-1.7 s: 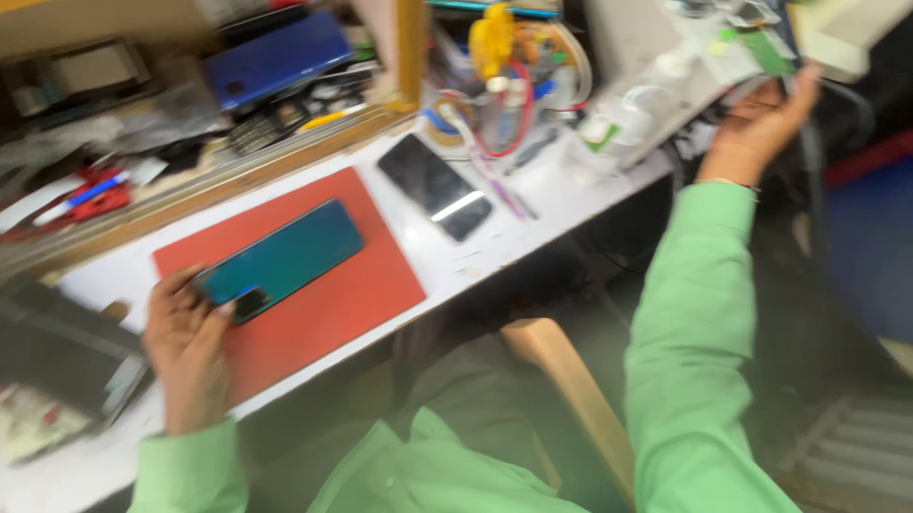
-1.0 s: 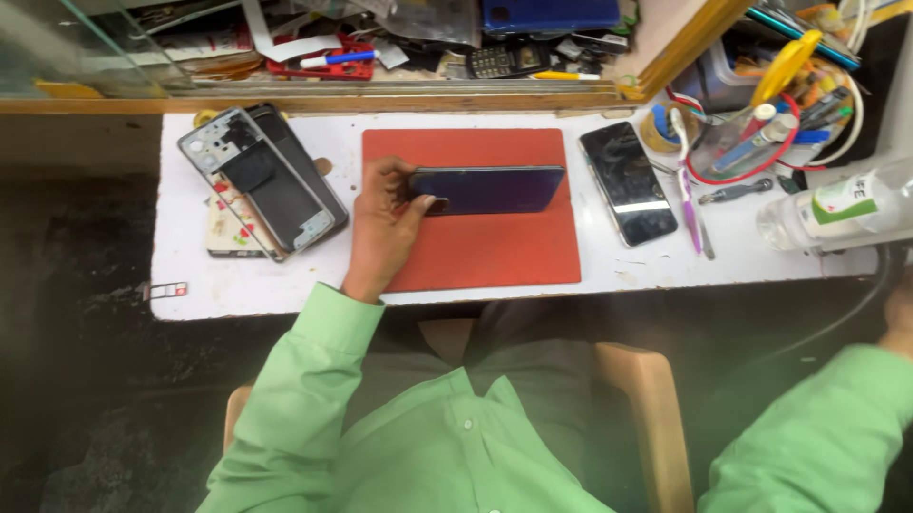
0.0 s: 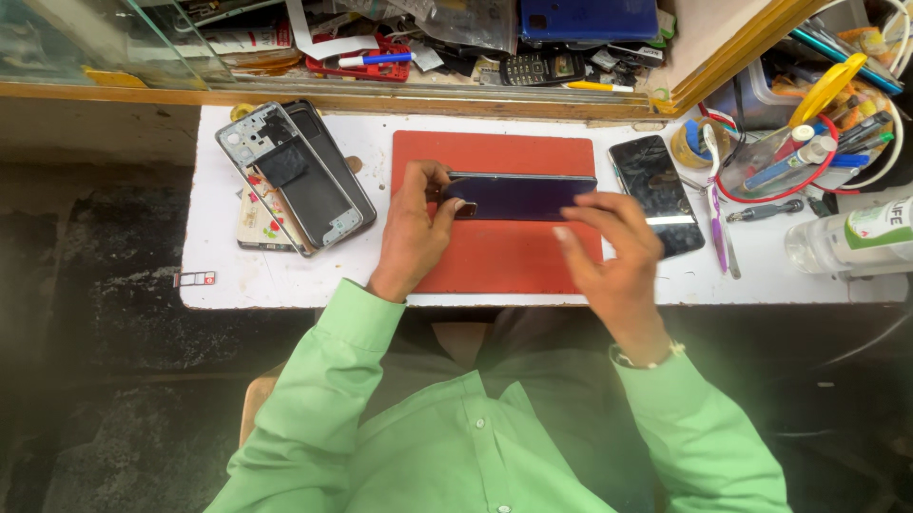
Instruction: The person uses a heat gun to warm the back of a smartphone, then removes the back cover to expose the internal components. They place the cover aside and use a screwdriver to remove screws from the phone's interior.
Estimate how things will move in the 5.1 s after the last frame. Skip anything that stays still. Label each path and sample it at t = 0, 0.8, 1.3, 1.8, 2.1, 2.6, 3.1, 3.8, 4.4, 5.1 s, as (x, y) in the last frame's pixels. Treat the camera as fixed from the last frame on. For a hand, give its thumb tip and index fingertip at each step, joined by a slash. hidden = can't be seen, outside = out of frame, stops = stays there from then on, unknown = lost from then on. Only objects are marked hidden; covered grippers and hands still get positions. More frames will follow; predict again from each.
blue phone back cover: (518, 200) (515, 198) (512, 198) (505, 198) (497, 198) (502, 198) (518, 198) (521, 199) (514, 200) (519, 184)
left hand: (459, 202)/(442, 177) (463, 184)/(453, 178) (461, 197)/(453, 187) (483, 220)/(467, 164) (491, 213)/(478, 168) (496, 214)/(486, 174) (514, 218)/(491, 175) (520, 211)/(504, 184) (538, 213)/(538, 181) (551, 198)/(515, 155)
right hand: (561, 229)/(569, 210) (494, 192)/(494, 170) (495, 191)/(493, 172) (496, 198)/(493, 180) (501, 197)/(498, 174) (508, 204)/(520, 182) (548, 212)/(554, 184) (544, 205)/(556, 184) (559, 203)/(582, 182) (546, 179)/(563, 173)

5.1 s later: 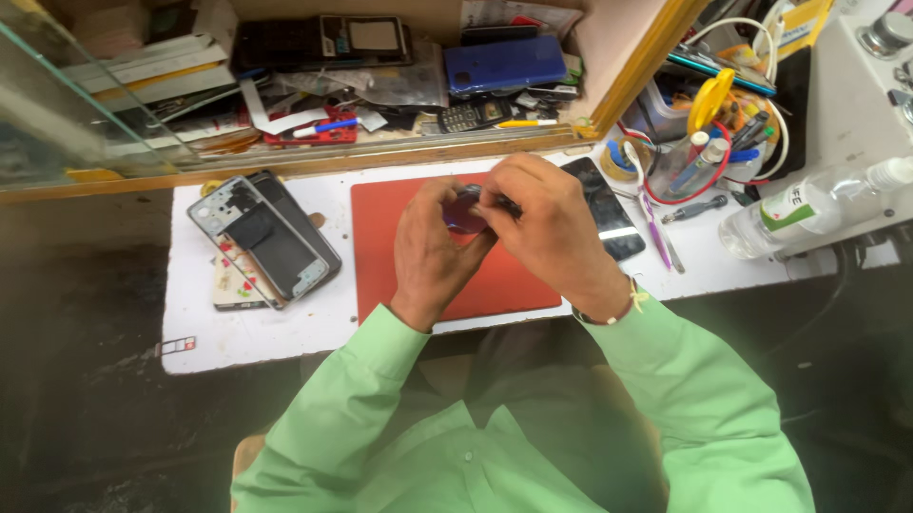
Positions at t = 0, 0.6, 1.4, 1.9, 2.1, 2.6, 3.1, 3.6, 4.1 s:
smartphone body: (468, 208) (452, 182) (443, 182) (447, 179) (442, 176) (438, 173) (450, 176) (448, 174) (432, 203)
blue phone back cover: (465, 214) (451, 189) (442, 190) (446, 190) (444, 196) (443, 197) (456, 200) (446, 184) (437, 210)
left hand: (498, 222)/(458, 189) (497, 190)/(425, 162) (484, 192)/(416, 179) (475, 187)/(424, 171) (466, 183)/(431, 181) (461, 181)/(431, 188) (469, 190)/(454, 172) (469, 180)/(438, 160) (410, 165)/(391, 182)
right hand: (486, 205)/(497, 198) (487, 183)/(475, 172) (475, 179)/(463, 170) (480, 174)/(476, 159) (474, 174)/(468, 158) (470, 175)/(463, 154) (466, 183)/(482, 169) (488, 176)/(474, 163) (465, 210)/(436, 181)

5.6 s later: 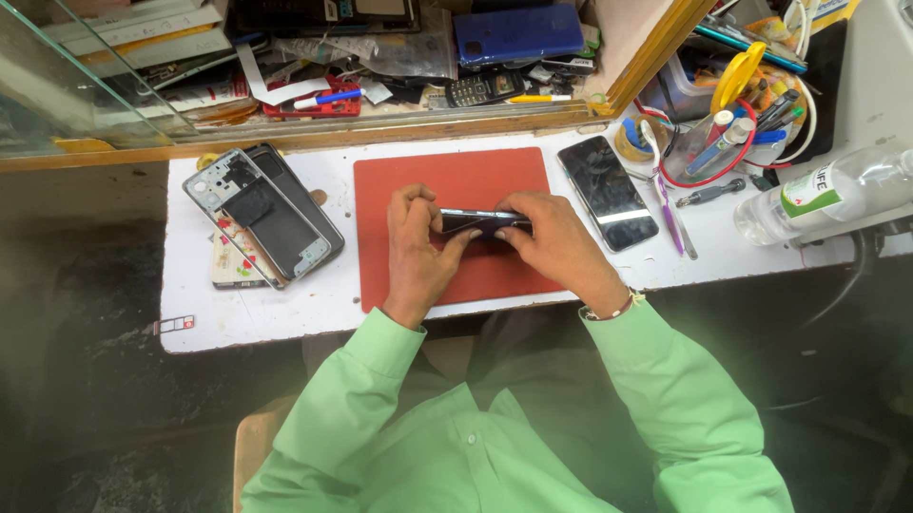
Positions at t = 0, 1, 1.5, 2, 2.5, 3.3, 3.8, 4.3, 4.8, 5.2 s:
smartphone body: (475, 219) (477, 218) (472, 218) (470, 216) (469, 216) (470, 178) (444, 176) (447, 182) (452, 182) (441, 178)
blue phone back cover: (475, 231) (477, 228) (472, 226) (465, 230) (466, 229) (475, 185) (462, 176) (473, 172) (487, 163) (501, 159)
left hand: (476, 232)/(436, 226) (477, 239)/(471, 213) (514, 236)/(501, 211) (514, 231)/(509, 209) (505, 230)/(512, 218) (475, 177)/(459, 162) (461, 186)/(429, 109) (454, 175)/(435, 95) (452, 165)/(435, 96) (393, 137)/(423, 99)
right hand: (501, 233)/(501, 215) (508, 233)/(509, 202) (525, 236)/(519, 197) (527, 239)/(517, 195) (523, 234)/(517, 193) (507, 167)/(525, 125) (444, 239)/(468, 152) (466, 226)/(468, 153) (499, 188)/(482, 158) (516, 170)/(508, 152)

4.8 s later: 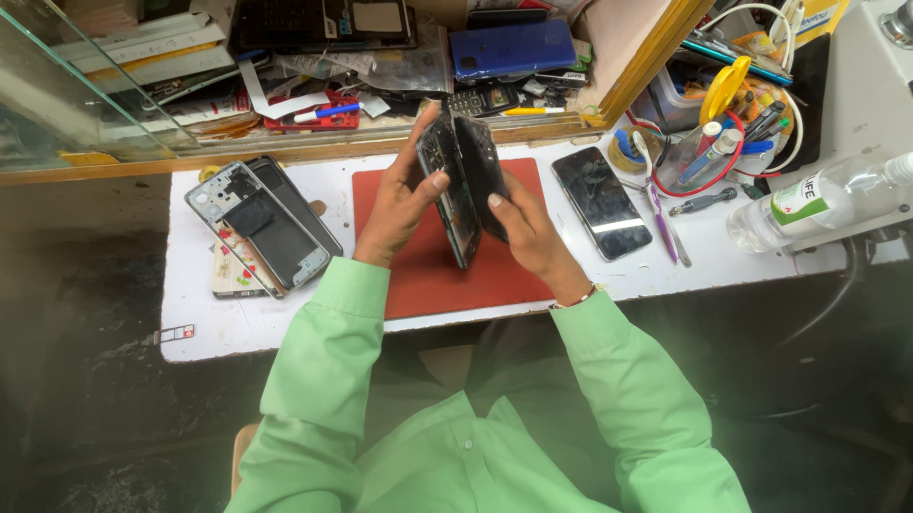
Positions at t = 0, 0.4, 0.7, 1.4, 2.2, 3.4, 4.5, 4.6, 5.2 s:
smartphone body: (448, 192) (437, 189) (428, 199) (432, 201) (459, 222) (459, 222) (459, 222) (459, 222) (467, 217)
blue phone back cover: (482, 174) (496, 170) (526, 172) (470, 188) (350, 227) (318, 234) stops
silver phone frame: (258, 228) (258, 228) (258, 228) (258, 228) (222, 227) (221, 238) (208, 243) stops
black flip phone case: (287, 219) (287, 219) (287, 219) (287, 219) (260, 215) (256, 223) (245, 232) stops
floral patterned phone: (237, 268) (237, 268) (237, 268) (237, 268) (201, 277) (207, 275) (186, 276) stops
left hand: (448, 176)/(431, 109) (391, 149)/(420, 112) (381, 149)/(433, 144) (461, 246)/(436, 183) (324, 282)/(316, 257) (179, 255)/(153, 244) (351, 277)/(334, 266) (366, 266)/(353, 256) (367, 257)/(373, 227)
right hand: (495, 198)/(478, 169) (512, 181)/(503, 163) (540, 180)/(533, 158) (494, 194)/(484, 157) (370, 234)/(376, 189) (296, 240)/(260, 246) outside/(339, 444) (388, 402)/(375, 339) (458, 266)/(498, 203)

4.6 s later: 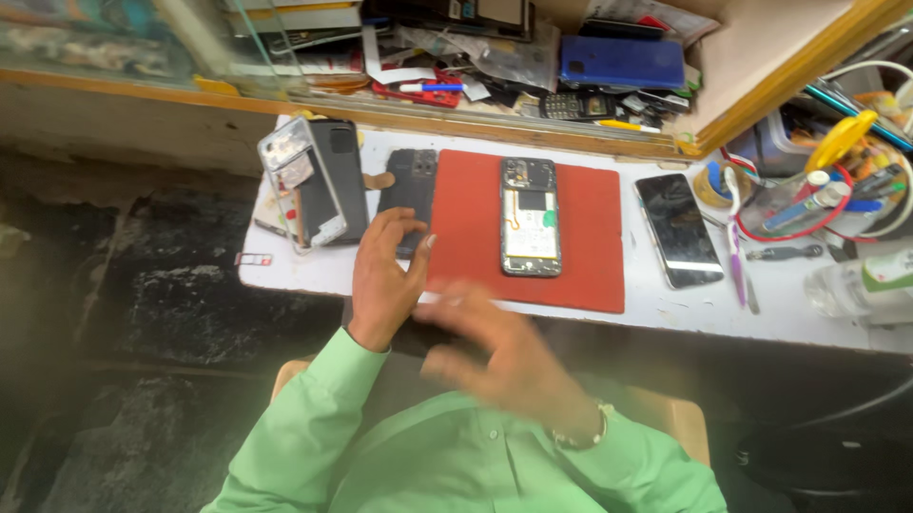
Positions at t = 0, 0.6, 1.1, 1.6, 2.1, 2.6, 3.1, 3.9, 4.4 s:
smartphone body: (531, 217) (534, 215) (556, 223) (536, 226) (526, 228) (523, 232) (519, 230) stops
left hand: (431, 238)/(421, 226) (430, 231)/(442, 204) (408, 251)/(408, 222) (482, 204)/(475, 176) (473, 207)/(477, 186) (467, 211)/(472, 189) (468, 213)/(468, 189) (466, 263)/(456, 195) (462, 268)/(458, 193)
right hand: (431, 368)/(429, 306) (512, 261)/(567, 209) (565, 276)/(603, 199) (566, 276)/(571, 192) (563, 275)/(572, 191) (776, 287)/(729, 235) (635, 263)/(636, 250) (770, 269)/(774, 262) (780, 281)/(777, 255)

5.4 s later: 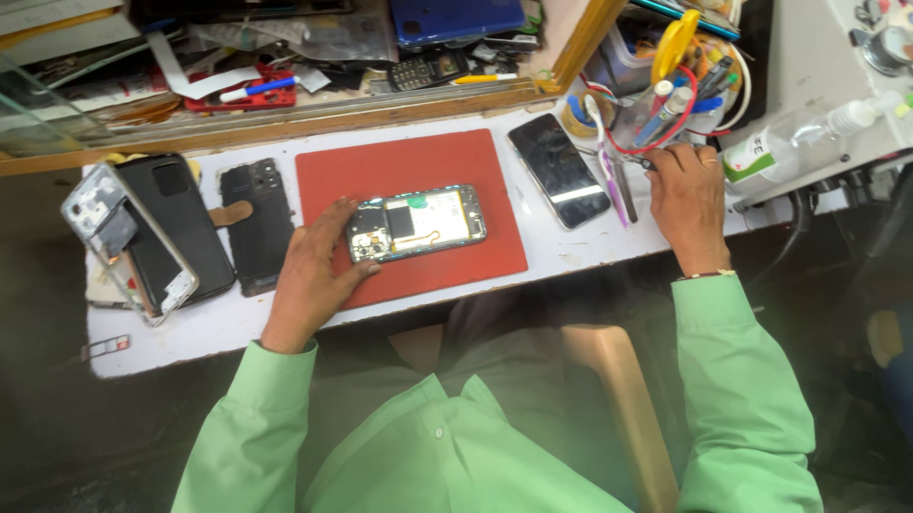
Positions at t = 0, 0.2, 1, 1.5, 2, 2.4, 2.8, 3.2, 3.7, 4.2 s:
gray precision screwdriver: (668, 158) (674, 173) (564, 243) (531, 217) (548, 218) (556, 218) (553, 206) (571, 223) (631, 214) (781, 248)
left hand: (376, 272)/(353, 200) (373, 271)/(350, 201) (514, 237)/(510, 186) (512, 220)/(508, 197) (522, 215)/(521, 174) (522, 210)/(519, 168) (533, 206)/(531, 196) (539, 205)/(540, 208) (550, 193)/(550, 196) (638, 199)/(643, 195)
right hand: (649, 177)/(647, 153) (661, 181)/(657, 160) (566, 230)/(537, 209) (520, 233)/(517, 199) (543, 217)/(526, 194) (551, 206)/(529, 187) (541, 220)/(540, 195) (562, 221)/(551, 211) (597, 232)/(603, 206) (743, 255)/(745, 229)

